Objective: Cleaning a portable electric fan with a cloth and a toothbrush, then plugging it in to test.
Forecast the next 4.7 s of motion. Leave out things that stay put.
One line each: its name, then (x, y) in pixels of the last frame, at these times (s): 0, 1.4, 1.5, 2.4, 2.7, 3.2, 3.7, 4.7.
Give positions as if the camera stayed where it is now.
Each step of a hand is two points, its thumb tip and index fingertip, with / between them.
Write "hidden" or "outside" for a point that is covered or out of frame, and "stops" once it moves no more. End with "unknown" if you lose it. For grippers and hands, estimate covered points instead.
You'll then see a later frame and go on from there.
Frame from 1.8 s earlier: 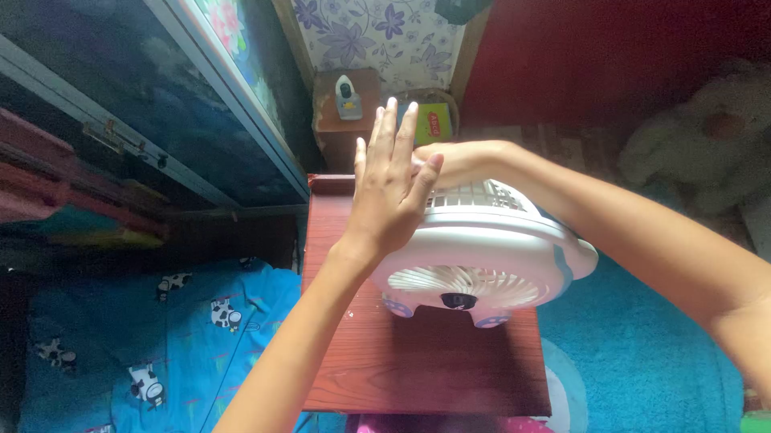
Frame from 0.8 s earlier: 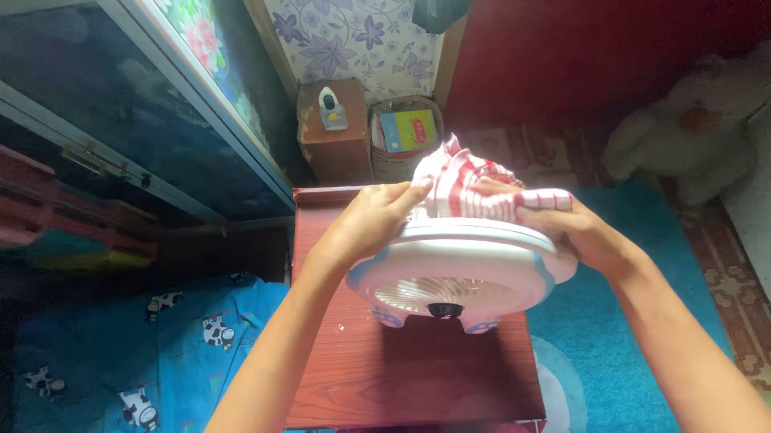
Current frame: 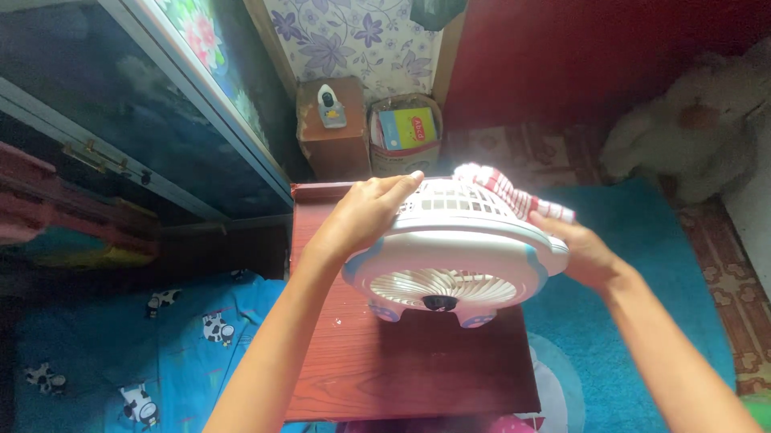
white portable electric fan: (449, 253) (445, 254) (445, 251) (439, 252) (434, 248) (418, 236) (424, 218) (414, 245)
red and white checked cloth: (508, 192) (421, 167) (426, 161) (351, 182) (380, 179) (586, 150) (428, 303) (434, 329)
left hand: (415, 181)/(417, 180) (367, 164)/(346, 134) (374, 178)/(360, 146) (370, 245)/(350, 217) (363, 250)/(343, 220) (356, 254)/(338, 210) (371, 250)/(332, 208) (417, 225)/(364, 153)
right hand: (533, 216)/(505, 219) (446, 186)/(430, 182) (446, 170)/(435, 169) (364, 217)/(365, 218) (381, 184)/(385, 192) (643, 143)/(623, 117) (409, 347)/(397, 328) (424, 364)/(409, 339)

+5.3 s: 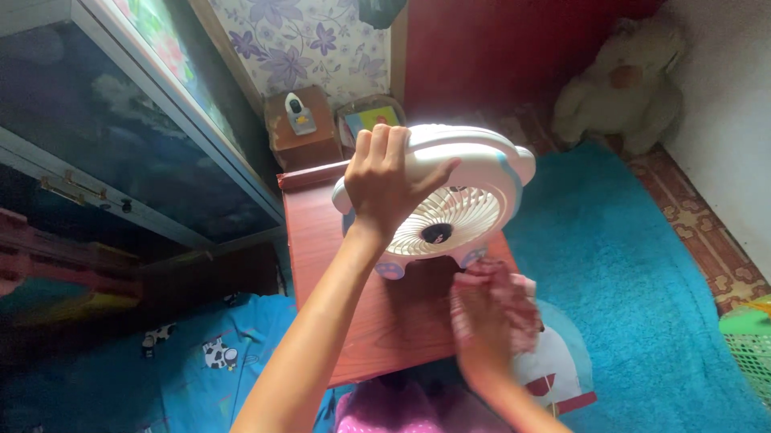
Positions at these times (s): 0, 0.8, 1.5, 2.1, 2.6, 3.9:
white portable electric fan: (436, 196) (412, 154) (420, 146) (420, 149) (413, 144) (424, 135)
red and white checked cloth: (500, 307) (527, 278) (413, 272) (343, 315) (515, 240) (365, 261)
left hand: (454, 157)/(404, 139) (416, 96)/(368, 97) (445, 85)/(397, 79) (447, 89)/(402, 78) (435, 78)/(389, 70) (448, 66)/(405, 53)
right hand: (459, 308)/(484, 284) (501, 302)/(501, 274) (402, 309)/(391, 283) (340, 370)/(318, 331) (468, 262)/(477, 237) (349, 303)/(344, 274)

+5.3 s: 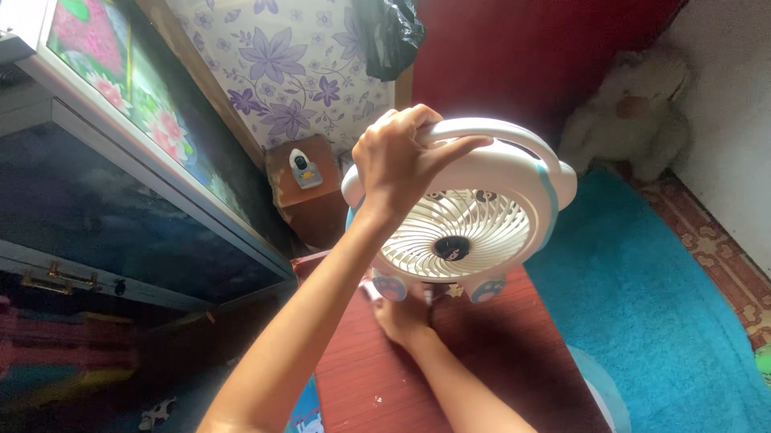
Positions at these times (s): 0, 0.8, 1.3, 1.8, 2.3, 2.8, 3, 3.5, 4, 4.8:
white portable electric fan: (455, 207) (462, 208) (460, 207) (445, 234) (446, 236) (440, 238) (444, 239) stops
red and white checked cloth: (392, 291) (536, 276) (412, 374) (529, 298) (414, 393) (501, 317) (555, 312) (451, 356) (390, 383) (579, 314)
left hand: (486, 143)/(435, 130) (498, 141)/(443, 128) (499, 145)/(441, 132) (465, 174)/(416, 163) (473, 177)/(421, 166) (456, 179)/(409, 167) (455, 180)/(409, 166) (458, 191)/(413, 179) (453, 190)/(409, 180) (459, 194)/(415, 186)
right hand: (374, 299)/(364, 269) (508, 291)/(511, 279) (430, 425)/(417, 386) (488, 320)/(493, 304) outside/(401, 409) (450, 329)/(446, 327) (519, 342)/(526, 318) (454, 414)/(432, 368) outside/(381, 397) (560, 343)/(567, 321)

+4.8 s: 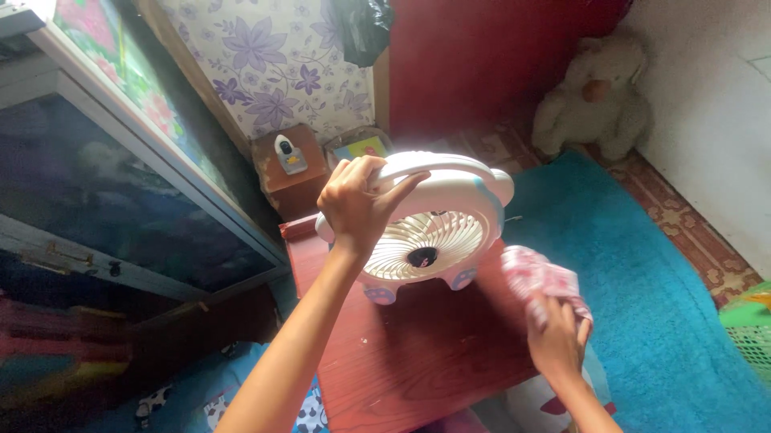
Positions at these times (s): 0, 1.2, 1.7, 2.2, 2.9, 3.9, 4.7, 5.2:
white portable electric fan: (417, 224) (417, 217) (419, 220) (421, 219) (412, 224) (384, 197) stops
red and white checked cloth: (545, 285) (539, 116) (514, 240) (493, 161) (540, 192) (487, 308) stops
left hand: (422, 175)/(385, 169) (393, 202)/(343, 172) (398, 203)/(350, 173) (405, 204)/(349, 172) (491, 232)/(482, 211) (424, 317)/(393, 311) (565, 355)/(560, 351) (492, 347)/(476, 331)
right hand: (526, 310)/(532, 291) (527, 170)/(526, 146) (519, 210)/(508, 203) (516, 178)/(496, 161) (523, 240)/(529, 202) (542, 359)/(532, 340) (599, 356)/(593, 348) (530, 335)/(528, 328)

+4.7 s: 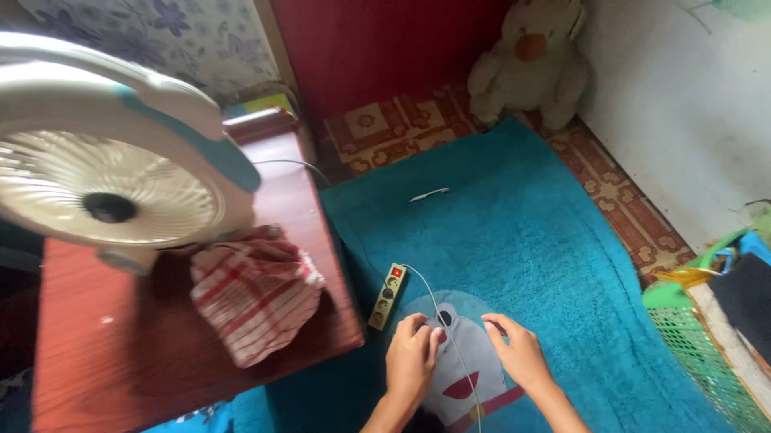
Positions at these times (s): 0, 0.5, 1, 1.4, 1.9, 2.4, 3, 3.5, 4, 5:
grey power cord with plug: (388, 293) (388, 293) (388, 293) (388, 293) (385, 293) (384, 295) (387, 287) (407, 286) (456, 298) hidden
left hand: (438, 333)/(434, 329) (404, 321)/(388, 305) (392, 308)/(384, 295) (398, 299)/(388, 292) (387, 297)/(381, 291) (390, 299)/(388, 298) (390, 304)/(391, 299) (423, 290)/(409, 273) (449, 282)/(418, 254) (341, 301)/(338, 289)
right hand: (488, 326)/(486, 317) (439, 305)/(439, 297) (403, 299)/(405, 280) (399, 298)/(396, 277) (392, 292)/(392, 281) (393, 287)/(393, 285) (390, 278)/(393, 271) (404, 262)/(407, 254) (438, 250)/(447, 244) (413, 281)/(406, 284)

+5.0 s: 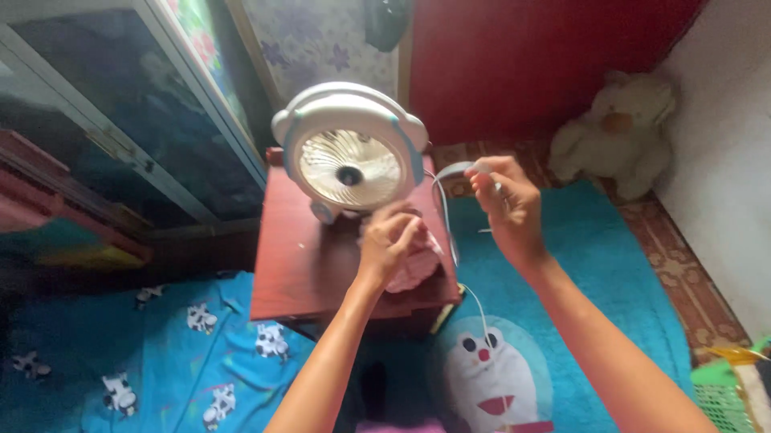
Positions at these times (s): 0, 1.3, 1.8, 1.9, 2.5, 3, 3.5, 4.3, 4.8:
grey power cord with plug: (484, 178) outside outside (579, 1) (398, 101) (422, 96) (376, 49) (309, 75) (318, 70)
left hand: (414, 223)/(413, 218) (445, 188)/(424, 135) (397, 193)/(401, 225) (384, 182)/(379, 213) (414, 108)/(419, 104) (402, 91)/(403, 76) (318, 127)/(303, 109) (304, 132)/(267, 107) (308, 146)/(274, 117)
right hand: (480, 179)/(472, 192) outside/(518, 2) outside outside (418, 142)/(420, 127) (440, 125)/(437, 113) (378, 79)/(393, 78) (322, 113)/(345, 102) (328, 108)/(350, 96)

